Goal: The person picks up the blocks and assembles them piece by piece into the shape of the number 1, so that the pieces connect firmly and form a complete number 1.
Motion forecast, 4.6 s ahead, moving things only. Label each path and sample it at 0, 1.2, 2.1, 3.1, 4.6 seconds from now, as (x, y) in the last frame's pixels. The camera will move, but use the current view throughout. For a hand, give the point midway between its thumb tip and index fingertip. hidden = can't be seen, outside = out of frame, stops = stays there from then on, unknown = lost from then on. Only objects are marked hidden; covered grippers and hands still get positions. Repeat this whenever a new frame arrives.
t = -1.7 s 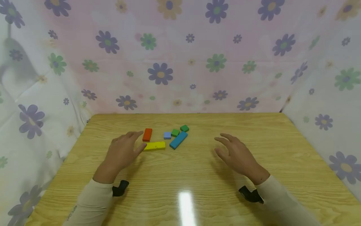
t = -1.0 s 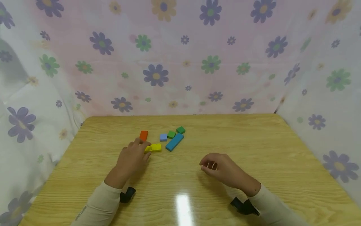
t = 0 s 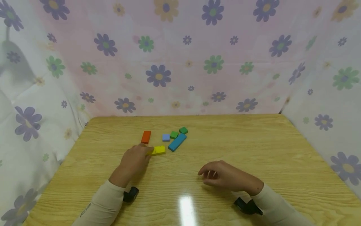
long yellow block: (156, 151) (171, 167) (175, 171) (184, 176) (188, 183)
left hand: (155, 154) (171, 169) (176, 173) (183, 179) (186, 184)

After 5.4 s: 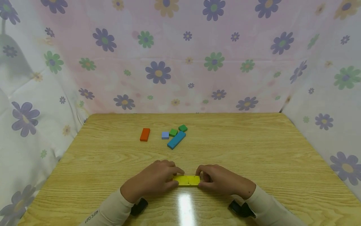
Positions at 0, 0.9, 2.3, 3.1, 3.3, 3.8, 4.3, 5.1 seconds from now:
long blue block: (177, 140) (177, 140) (177, 140) (179, 144) (180, 144) (180, 145) (180, 148) (181, 149)
left hand: (185, 180) (183, 164) (177, 150) (182, 155) (182, 154) (183, 156) (185, 159) (183, 155)

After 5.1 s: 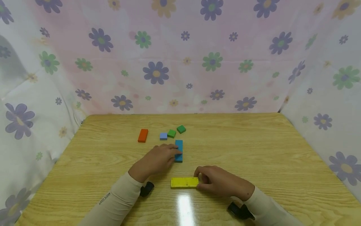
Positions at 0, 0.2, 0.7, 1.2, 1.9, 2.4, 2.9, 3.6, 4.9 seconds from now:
long blue block: (179, 151) (179, 151) (180, 156) (180, 157) (180, 159) (181, 161) (182, 163) (183, 165) (183, 166)
left hand: (181, 156) (181, 157) (181, 160) (183, 160) (183, 161) (185, 163) (186, 165) stops

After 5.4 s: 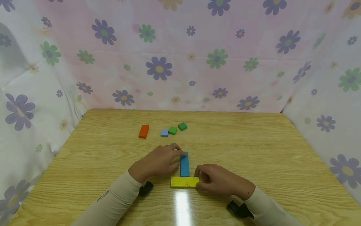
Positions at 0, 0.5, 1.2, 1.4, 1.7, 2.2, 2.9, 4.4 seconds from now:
red rectangular block: (144, 131) (144, 131) (144, 131) (144, 131) (144, 131) (144, 131) (144, 130) (150, 137)
left hand: (187, 159) (185, 157) (177, 151) (173, 146) (168, 143) (160, 139) (151, 137) (154, 142)

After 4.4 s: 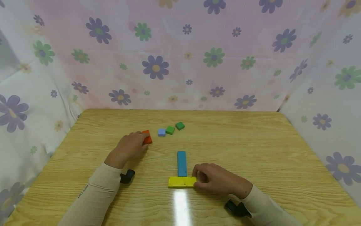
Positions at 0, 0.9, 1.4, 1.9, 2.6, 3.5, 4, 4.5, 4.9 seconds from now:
red rectangular block: (147, 137) (158, 142) (163, 141) (171, 141) (175, 141) (179, 143) stops
left hand: (151, 142) (159, 150) (165, 150) (172, 149) (181, 149) (184, 152) stops
right hand: (196, 183) (196, 184) (196, 184) (196, 184) (196, 184) (196, 184) (196, 183) (196, 184) (195, 169)

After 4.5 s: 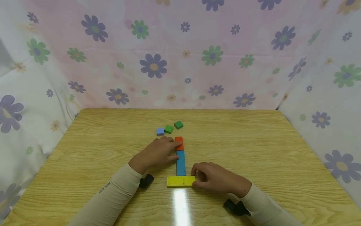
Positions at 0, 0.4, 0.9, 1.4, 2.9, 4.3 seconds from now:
right hand: (195, 183) (194, 169) (185, 141) (181, 131) (181, 136) (185, 138)

